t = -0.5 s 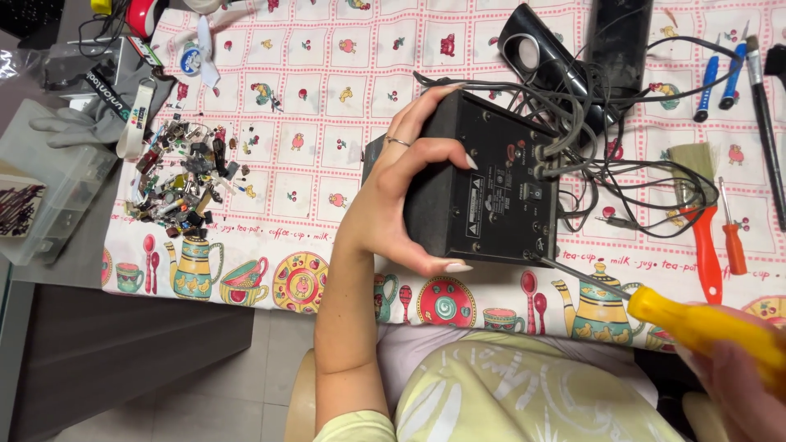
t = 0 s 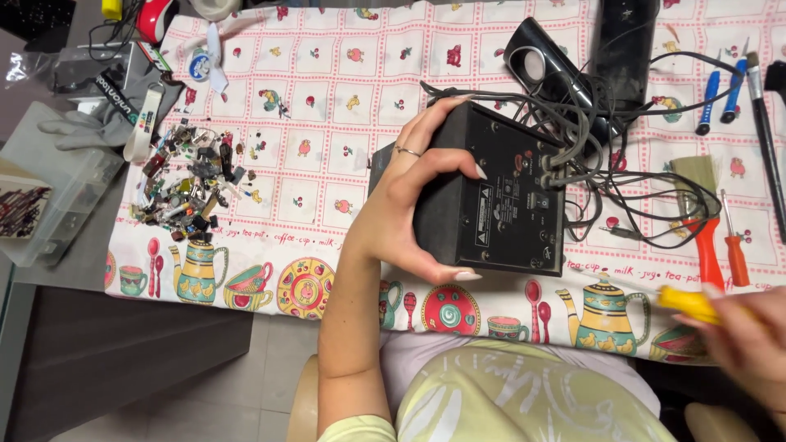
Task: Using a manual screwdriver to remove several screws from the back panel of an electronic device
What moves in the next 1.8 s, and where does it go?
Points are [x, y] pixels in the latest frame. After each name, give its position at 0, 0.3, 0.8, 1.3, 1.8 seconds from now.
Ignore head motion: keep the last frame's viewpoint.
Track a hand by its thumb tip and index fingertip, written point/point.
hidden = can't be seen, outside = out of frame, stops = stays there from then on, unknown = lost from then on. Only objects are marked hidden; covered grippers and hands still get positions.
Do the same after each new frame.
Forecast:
yellow-handled screwdriver: [682, 301] [631, 290] [675, 294] stops
right hand: [686, 320]/[696, 299] [631, 307]/[648, 277] [550, 273]/[559, 258] [529, 263]/[553, 272] [537, 268]/[543, 262]

